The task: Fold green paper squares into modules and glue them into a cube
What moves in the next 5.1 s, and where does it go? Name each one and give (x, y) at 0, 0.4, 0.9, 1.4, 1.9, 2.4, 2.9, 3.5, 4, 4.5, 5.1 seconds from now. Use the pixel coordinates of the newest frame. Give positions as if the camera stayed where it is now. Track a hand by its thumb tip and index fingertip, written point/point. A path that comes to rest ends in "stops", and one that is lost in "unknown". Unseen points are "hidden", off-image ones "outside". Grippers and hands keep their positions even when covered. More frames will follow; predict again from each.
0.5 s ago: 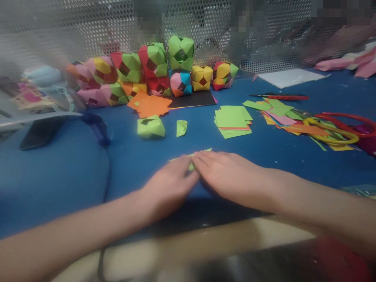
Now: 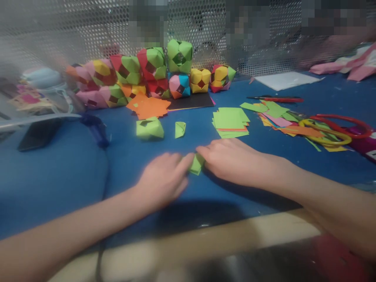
green paper square: (197, 164) (182, 144) (183, 143) (184, 148) (184, 152) (180, 152) (184, 159) (183, 163) (178, 159) (182, 161) (182, 163)
left hand: (182, 172)/(189, 159) (171, 150)/(169, 153) (175, 147)/(173, 140) (177, 148)/(180, 145) (175, 148)/(178, 145) (175, 146)/(177, 138) (176, 149)/(184, 146) (179, 153)/(180, 160) (178, 149)/(178, 157) (181, 151)/(181, 159) (182, 152)/(182, 161)
right hand: (211, 157)/(208, 160) (192, 138)/(192, 120) (196, 150)/(185, 141) (192, 145)/(191, 148) (187, 145)/(190, 149) (186, 146)/(190, 147) (188, 145)/(188, 148) (188, 149)/(184, 157) (183, 148)/(191, 145) (184, 151)/(187, 155) (185, 156)/(188, 157)

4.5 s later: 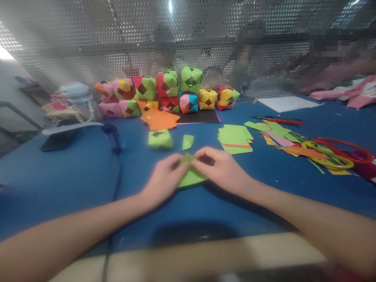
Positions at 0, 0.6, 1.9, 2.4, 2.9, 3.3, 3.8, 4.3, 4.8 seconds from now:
left hand: (190, 162)/(189, 170) (191, 163)/(190, 171) (191, 164)/(192, 164) (183, 167)/(191, 158) (188, 165)/(192, 155) (193, 166)/(197, 162) (189, 161)/(189, 165) (193, 163)/(194, 166) (192, 164)/(193, 171)
right hand: (193, 162)/(195, 166) (194, 167)/(196, 168) (196, 167)/(188, 167) (197, 159)/(197, 166) (198, 159)/(196, 166) (196, 162)/(194, 169) (198, 152)/(193, 158) (197, 162)/(193, 168) (197, 162)/(194, 168)

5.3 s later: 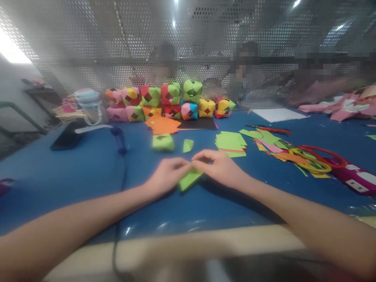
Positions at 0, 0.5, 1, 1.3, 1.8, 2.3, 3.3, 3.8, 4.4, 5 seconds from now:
green paper square: (190, 178) (192, 179) (190, 169) (190, 172) (189, 171) (193, 171) (195, 174) (194, 170) stops
left hand: (193, 166)/(193, 174) (190, 172)/(190, 174) (186, 166)/(181, 166) (188, 167)/(182, 168) (186, 166)/(180, 166) (188, 168)/(185, 167) (193, 168)/(189, 167) (190, 162)/(186, 166) (189, 162)/(190, 163) (188, 164)/(189, 167)

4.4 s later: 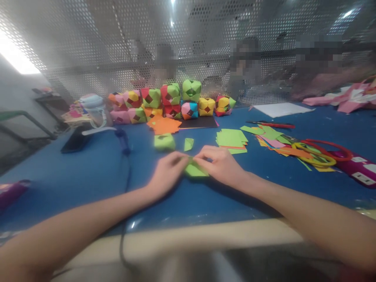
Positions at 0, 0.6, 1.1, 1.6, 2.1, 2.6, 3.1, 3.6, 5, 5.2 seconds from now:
left hand: (189, 160)/(191, 161) (189, 162)/(190, 165) (188, 168)/(187, 167) (190, 164)/(187, 165) (191, 161)/(188, 163) (192, 162)/(189, 165) (192, 163)/(191, 163) (192, 162)/(189, 164) (193, 162)/(194, 160) (188, 158)/(191, 160)
right hand: (195, 158)/(195, 166) (193, 162)/(193, 164) (192, 163)/(192, 167) (195, 158)/(195, 162) (198, 151)/(196, 157) (190, 160)/(191, 161) (191, 161)/(195, 163) (191, 159)/(193, 163) (196, 159)/(196, 166) (195, 157)/(194, 163)

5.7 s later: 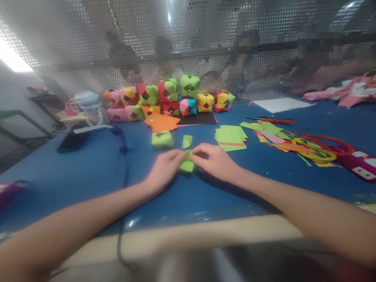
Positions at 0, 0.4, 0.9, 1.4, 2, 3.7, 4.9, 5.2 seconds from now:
green paper square: (187, 163) (189, 165) (189, 166) (192, 170) (188, 164) (184, 156) stops
left hand: (187, 155)/(189, 160) (190, 157)/(191, 162) (190, 158)/(189, 163) (192, 161)/(192, 165) (189, 160)/(192, 162) (183, 153)/(187, 152) (186, 153)/(181, 154) (186, 153)/(180, 148)
right hand: (192, 156)/(192, 160) (193, 158)/(193, 163) (192, 158)/(192, 162) (192, 157)/(192, 162) (191, 157)/(191, 157) (195, 152)/(192, 153) (193, 152)/(197, 151) (191, 156)/(194, 154)

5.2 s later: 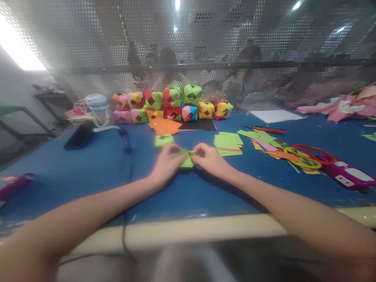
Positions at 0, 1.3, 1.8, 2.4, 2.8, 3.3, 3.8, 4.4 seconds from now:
left hand: (187, 155)/(182, 150) (184, 156)/(180, 157) (186, 156)/(187, 154) (184, 156)/(186, 152) (185, 157)/(186, 153) (184, 159)/(184, 157) (185, 159)/(186, 158) (182, 161)/(182, 159)
right hand: (191, 157)/(194, 156) (193, 156)/(193, 155) (190, 157)/(190, 157) (193, 156)/(195, 158) (194, 156)/(194, 159) (189, 159)/(190, 158) (191, 158)/(192, 162) (187, 161)/(190, 164)

